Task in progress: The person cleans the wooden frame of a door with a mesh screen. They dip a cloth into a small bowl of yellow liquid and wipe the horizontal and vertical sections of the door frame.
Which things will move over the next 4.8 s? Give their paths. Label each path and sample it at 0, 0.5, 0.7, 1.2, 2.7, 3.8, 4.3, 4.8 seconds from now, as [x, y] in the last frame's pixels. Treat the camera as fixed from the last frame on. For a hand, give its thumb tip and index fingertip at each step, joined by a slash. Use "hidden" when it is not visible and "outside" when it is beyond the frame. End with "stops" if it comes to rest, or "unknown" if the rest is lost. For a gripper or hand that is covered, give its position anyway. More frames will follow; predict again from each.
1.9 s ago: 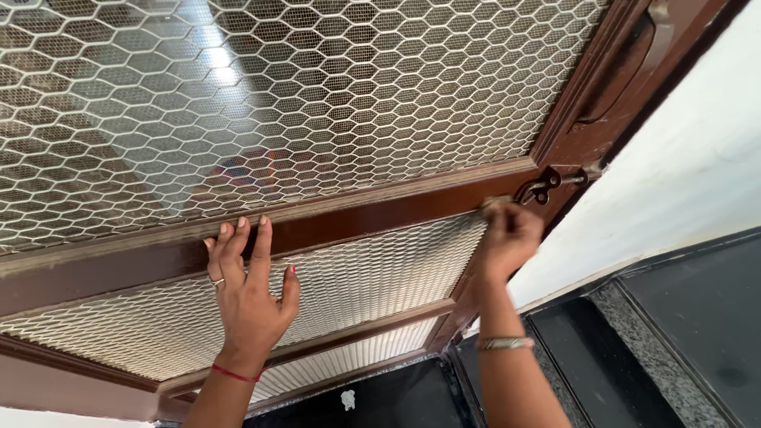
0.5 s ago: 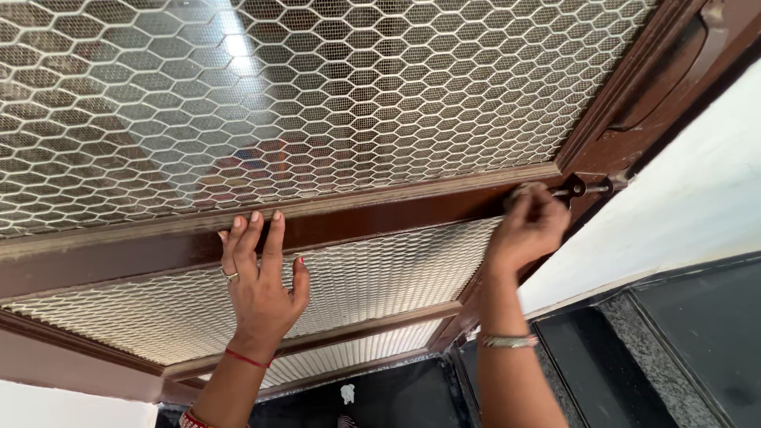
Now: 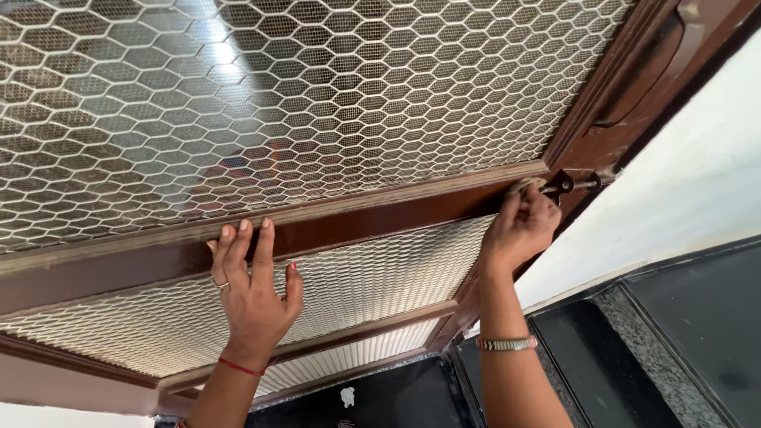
small brown cleaning cloth: [526, 188] [431, 209] [474, 203] [379, 220] [508, 205] [332, 244] [360, 247] [356, 247]
left hand: [288, 265]/[268, 226] [290, 264]/[271, 227] [289, 267]/[271, 228] [294, 268]/[274, 226] [300, 267]/[276, 227] [308, 266]/[284, 220] [263, 311]/[246, 273] [258, 314]/[242, 270]
right hand: [528, 191]/[525, 192] [435, 214]/[438, 218] [477, 202]/[480, 200] [384, 219]/[385, 217] [515, 218]/[511, 210] [347, 252]/[342, 248] [359, 248]/[352, 247] [351, 251]/[346, 241]

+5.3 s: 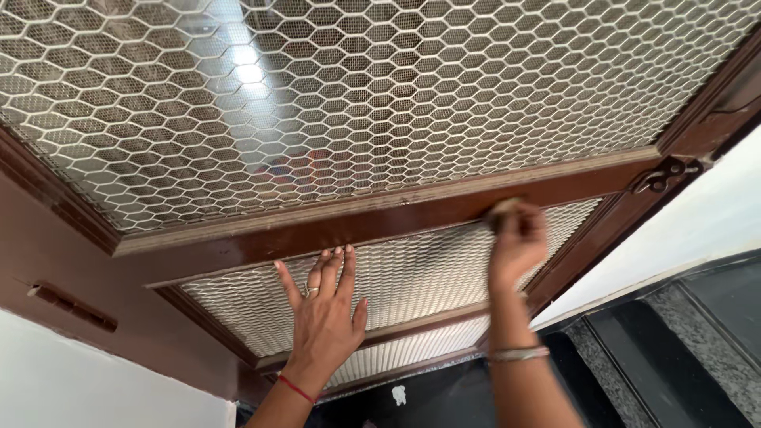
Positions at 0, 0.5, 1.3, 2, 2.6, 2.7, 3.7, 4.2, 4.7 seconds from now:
small brown cleaning cloth: [504, 212] [522, 200] [467, 210] [485, 203] [540, 195] [558, 188] [596, 180] [589, 182] [552, 194]
left hand: [364, 298]/[346, 250] [370, 304]/[351, 250] [374, 303]/[354, 250] [378, 294]/[357, 255] [466, 278]/[468, 228] [465, 278]/[468, 224] [458, 283]/[462, 219] [457, 284]/[461, 220] [446, 284]/[450, 221]
right hand: [513, 208]/[515, 203] [528, 193]/[532, 195] [465, 205]/[465, 208] [488, 200]/[493, 201] [555, 190]/[559, 195] [560, 189]/[564, 192] [596, 186]/[589, 182] [588, 189]/[588, 189] [552, 205]/[560, 197]

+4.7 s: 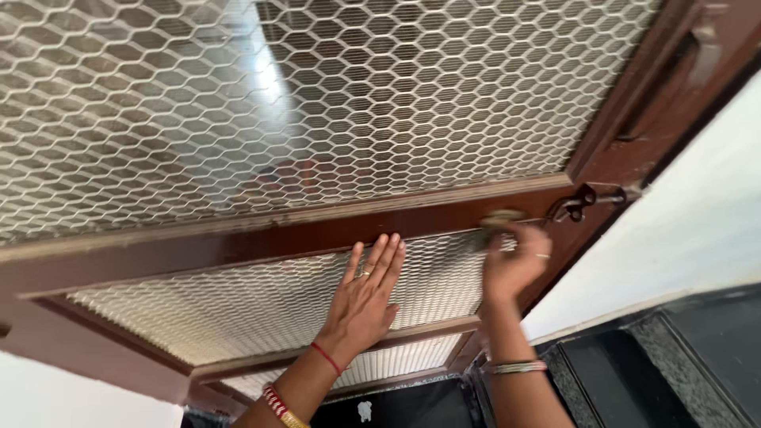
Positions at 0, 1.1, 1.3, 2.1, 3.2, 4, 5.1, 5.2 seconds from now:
small brown cleaning cloth: [501, 221] [397, 244] [434, 240] [307, 260] [382, 250] [346, 243] [180, 259] [194, 260]
left hand: [395, 306]/[399, 244] [319, 324]/[310, 272] [286, 324]/[271, 271] [275, 325]/[266, 278] [281, 324]/[271, 280] [281, 324]/[267, 280] [116, 359]/[105, 324] [98, 369]/[85, 335]
right hand: [502, 231]/[508, 224] [408, 243]/[396, 239] [437, 248]/[431, 240] [323, 278]/[307, 272] [385, 261]/[375, 256] [352, 244]/[350, 247] [197, 258]/[193, 260] [204, 261]/[194, 260]

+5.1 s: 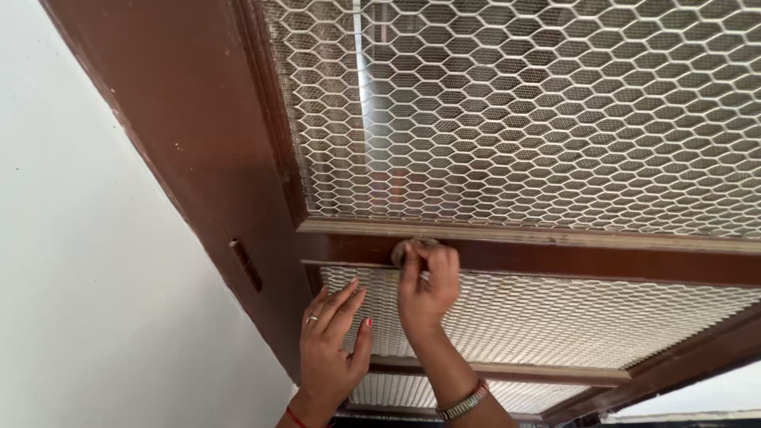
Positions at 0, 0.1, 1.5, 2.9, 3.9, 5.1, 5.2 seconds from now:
small brown cleaning cloth: [410, 250] [421, 253] [526, 277] [565, 273] [387, 274] [310, 272] [289, 269]
left hand: [365, 321]/[361, 291] [351, 326]/[345, 296] [335, 337]/[329, 303] [393, 330]/[384, 298] [289, 345]/[284, 313] [262, 355]/[253, 323] [261, 356]/[252, 323]
right hand: [421, 252]/[424, 253] [426, 255]/[425, 253] [530, 292]/[514, 281] [560, 285]/[549, 274] [396, 281]/[384, 279] [330, 278]/[313, 275] [308, 282]/[291, 278]

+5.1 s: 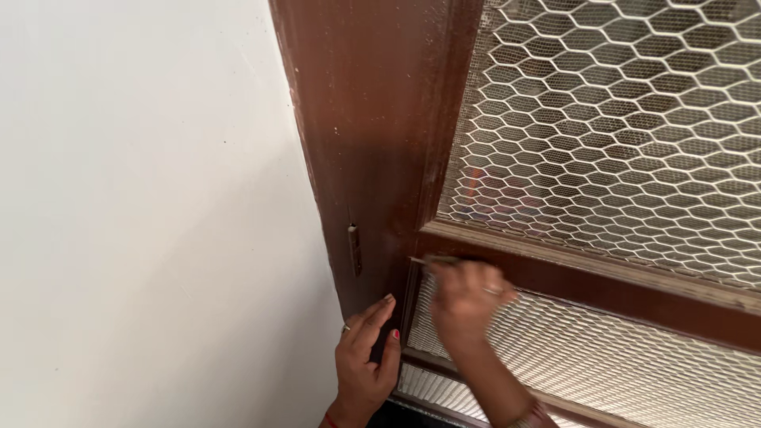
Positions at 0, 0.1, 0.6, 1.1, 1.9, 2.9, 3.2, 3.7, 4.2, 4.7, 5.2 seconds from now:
small brown cleaning cloth: [438, 262] [418, 255] [407, 252] [494, 305] [570, 280] [426, 245] [414, 235] [518, 266] [426, 238] [419, 224] [600, 265]
left hand: [392, 331]/[390, 300] [391, 331]/[388, 299] [391, 325]/[386, 292] [460, 315]/[469, 311] [493, 323]/[491, 297] [412, 300]/[402, 274] [425, 264]/[415, 240] [516, 280]/[526, 276] [437, 251]/[437, 247] [434, 236]/[433, 240] [588, 274]/[594, 277]
right hand: [456, 272]/[440, 265] [435, 271]/[420, 264] [421, 264]/[410, 260] [510, 299]/[504, 285] [564, 290]/[573, 297] [437, 257]/[436, 246] [446, 277]/[428, 248] [611, 308]/[607, 305] [617, 309]/[620, 304] [661, 312]/[662, 309] [665, 297]/[665, 292]

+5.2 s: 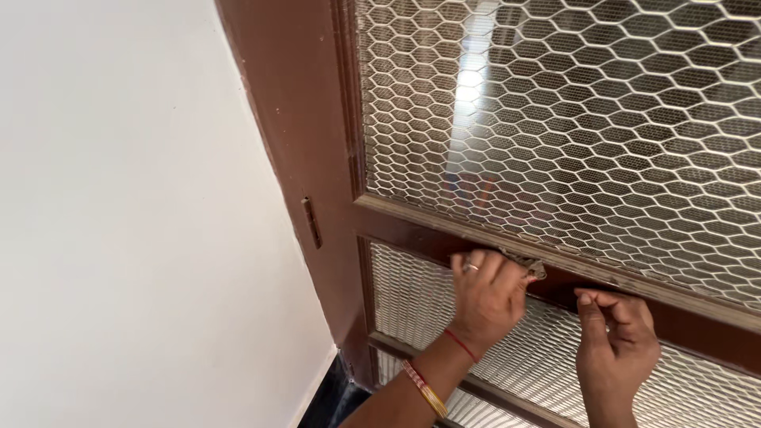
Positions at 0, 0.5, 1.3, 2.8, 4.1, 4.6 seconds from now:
small brown cleaning cloth: [521, 264] [379, 217] [399, 232] [394, 233] [348, 220] [353, 225]
left hand: [511, 273]/[513, 275] [396, 228]/[395, 232] [419, 244]/[416, 243] [404, 244]/[399, 237] [353, 247]/[364, 238] [358, 242]/[365, 240]

